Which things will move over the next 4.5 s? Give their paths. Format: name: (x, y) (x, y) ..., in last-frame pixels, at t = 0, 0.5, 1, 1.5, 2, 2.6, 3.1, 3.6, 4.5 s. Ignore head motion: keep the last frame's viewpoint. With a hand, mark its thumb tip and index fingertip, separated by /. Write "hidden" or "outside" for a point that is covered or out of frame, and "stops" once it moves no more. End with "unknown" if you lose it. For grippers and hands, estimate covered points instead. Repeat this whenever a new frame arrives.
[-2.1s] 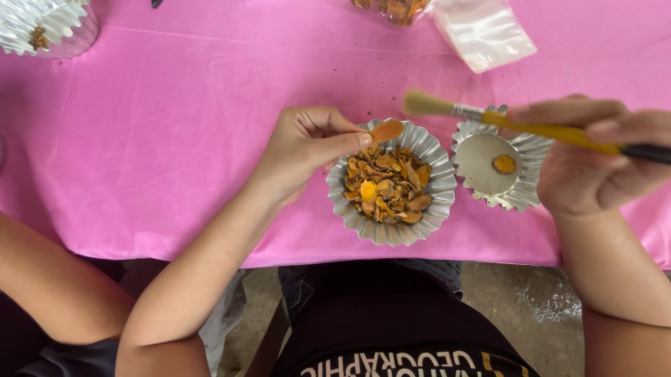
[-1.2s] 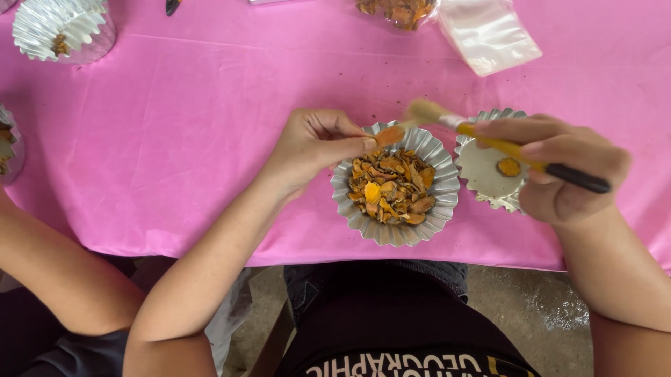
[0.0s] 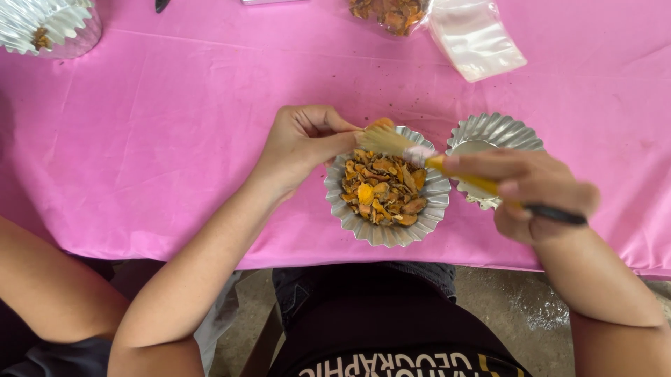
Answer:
yellow-handled paintbrush: (468, 176) (518, 137) (557, 96) (512, 123) (537, 110) (518, 116) (520, 117) (523, 113) (596, 91)
elongated orange turmeric slice: (380, 126) (381, 132) (402, 154) (408, 165) (415, 175) (409, 177) (411, 176) (413, 175) (430, 65)
left hand: (362, 135)/(358, 138) (367, 142)/(361, 140) (386, 151)/(384, 148) (396, 167)/(401, 164) (397, 176)/(404, 173) (402, 173)/(406, 168) (405, 180)/(408, 176) (402, 179)/(407, 179) (427, 71)/(415, 61)
right hand: (505, 177)/(506, 179) (585, 164)/(556, 144) (651, 86)/(628, 71) (576, 90)/(562, 84) (616, 86)/(594, 75) (583, 88)/(568, 79) (587, 84)/(566, 79) (591, 69)/(570, 68) outside/(641, 51)

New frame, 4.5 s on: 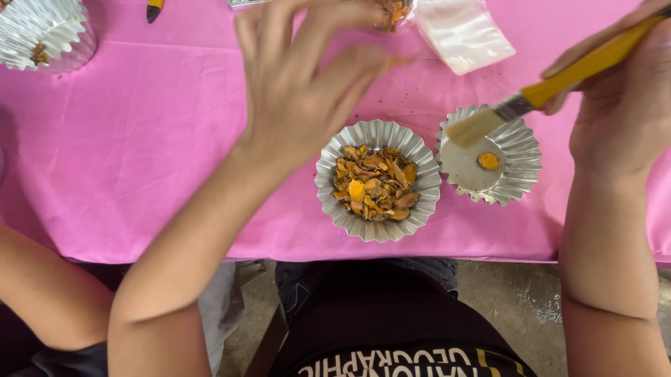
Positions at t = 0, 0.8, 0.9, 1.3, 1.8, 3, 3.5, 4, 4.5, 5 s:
yellow-handled paintbrush: (571, 76) (576, 97) (560, 102) (547, 118) (545, 127) (471, 171) (455, 172) (477, 165) (476, 175) (440, 173)
elongated orange turmeric slice: (399, 60) (457, 162) stops
lobed yellow turmeric slice: (356, 190) (356, 190) (356, 190) (356, 190) (356, 195) (374, 153) (370, 149) (370, 145) (374, 149) (359, 132)
left hand: (397, 65)/(386, 56) (368, 185)/(374, 181) (350, 198)/(364, 185) (361, 183)/(365, 180) (362, 195)/(365, 193) (374, 135)/(375, 143) (375, 133)/(374, 142) (376, 133)/(373, 140) (373, 130)/(370, 138) (363, 122)/(365, 129)
right hand: (659, 28)/(613, 35) (657, 56)/(581, 88) (637, 62)/(565, 92) (627, 100)/(552, 109) (617, 130)/(550, 119) (514, 185)/(483, 169) (500, 170)/(491, 166) (518, 193)/(459, 165) (548, 191)/(493, 163) (479, 197)/(470, 187)

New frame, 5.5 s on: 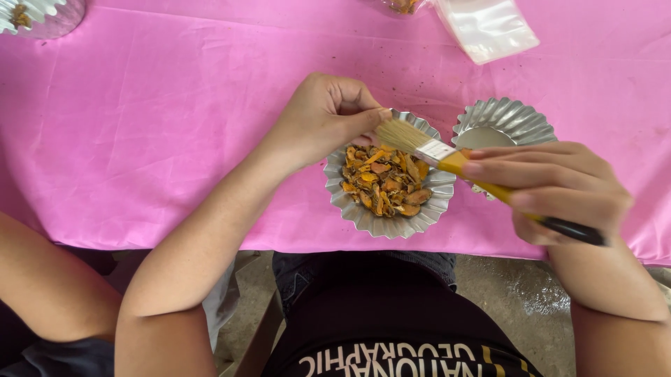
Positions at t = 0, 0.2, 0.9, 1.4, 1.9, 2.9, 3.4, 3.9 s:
yellow-handled paintbrush: (482, 180) (499, 189) (512, 178) (570, 118) (538, 127) (528, 128) (501, 130) (528, 144)
lobed yellow turmeric slice: (386, 131) (389, 136) (389, 138) (397, 139) (402, 126) (401, 132) (396, 139) (401, 133)
left hand: (389, 116)/(386, 125) (388, 112)/(383, 124) (388, 118)/(393, 103) (383, 141)/(399, 120) (388, 141)/(392, 145) (386, 147)/(386, 155) (385, 154)/(388, 156) (384, 152)/(389, 159)
right hand: (513, 208)/(513, 196) (526, 200)/(501, 196) (592, 194)/(543, 171) outside/(642, 94) (602, 152)/(572, 127) (605, 144)/(570, 115) (574, 143)/(549, 117) (621, 147)/(582, 131)

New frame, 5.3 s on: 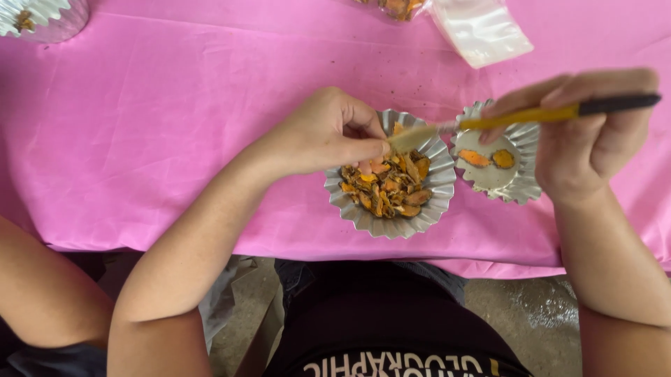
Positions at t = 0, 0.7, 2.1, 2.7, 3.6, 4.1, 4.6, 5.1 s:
yellow-handled paintbrush: (514, 118) (530, 108) (545, 109) (537, 118) (552, 108) (564, 112) (546, 110) (594, 97)
lobed yellow turmeric slice: (397, 134) (400, 138) (436, 168) (434, 174) (434, 169) (434, 164) (432, 167) (440, 168)
left hand: (383, 152)/(385, 163) (387, 153)/(386, 161) (413, 148)/(397, 167) (415, 154)/(399, 171) (412, 145)/(392, 169) (418, 146)/(393, 166) (411, 140)/(395, 161) (417, 148)/(406, 163)
right hand: (590, 116)/(568, 103) (610, 116)/(571, 97) (648, 71)/(607, 64) (629, 83)/(596, 72) (662, 61)/(625, 63) outside/(623, 72) (651, 72)/(603, 72) outside/(651, 57)

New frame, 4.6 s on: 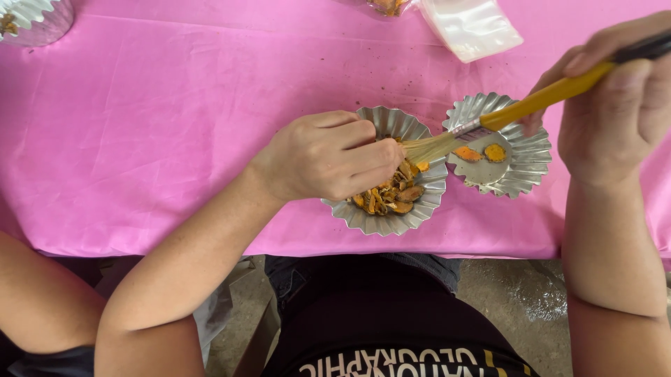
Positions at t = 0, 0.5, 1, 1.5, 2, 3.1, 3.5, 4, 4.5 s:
yellow-handled paintbrush: (530, 103) (577, 89) (520, 105) (578, 65) (620, 36) (501, 124) (496, 136) (501, 133) (478, 138)
lobed yellow turmeric slice: (417, 162) (425, 164) (414, 164) (481, 150) stops
left hand: (396, 137)/(381, 158) (402, 144)/(392, 160) (404, 150)/(393, 162) (468, 133)/(483, 123) (382, 153)/(390, 168) (383, 167)/(389, 92) (385, 162)/(387, 94) (380, 167)/(384, 97) (384, 165)/(385, 101)
right hand: (631, 62)/(585, 63) outside/(632, 47) (615, 51)/(570, 55) unknown

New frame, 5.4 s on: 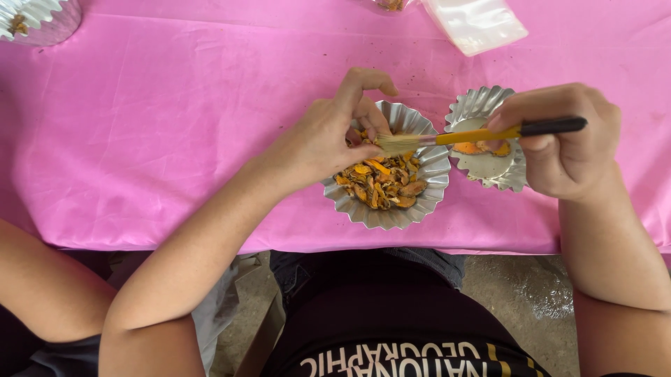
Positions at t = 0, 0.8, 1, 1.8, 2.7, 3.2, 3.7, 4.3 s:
yellow-handled paintbrush: (478, 135) (493, 137) (511, 135) (548, 110) (496, 116) (520, 117) (529, 112) (523, 109)
brownish-yellow turmeric slice: (384, 147) (383, 144) (385, 143) (388, 123) (381, 111) (378, 110) (387, 115) (389, 118)
left hand: (387, 157)/(389, 95) (378, 149)/(385, 91) (382, 153)/(385, 91) (380, 125)/(386, 113) (373, 112)/(387, 84) (375, 114)/(386, 83) (371, 116)/(372, 51) (378, 117)/(359, 37)
right hand: (548, 134)/(510, 116) (563, 142)/(525, 121) (585, 140)/(543, 120) (664, 125)/(607, 104) (573, 125)/(549, 95) (602, 136)/(579, 107) (613, 117)/(576, 101) (596, 96)/(558, 80)

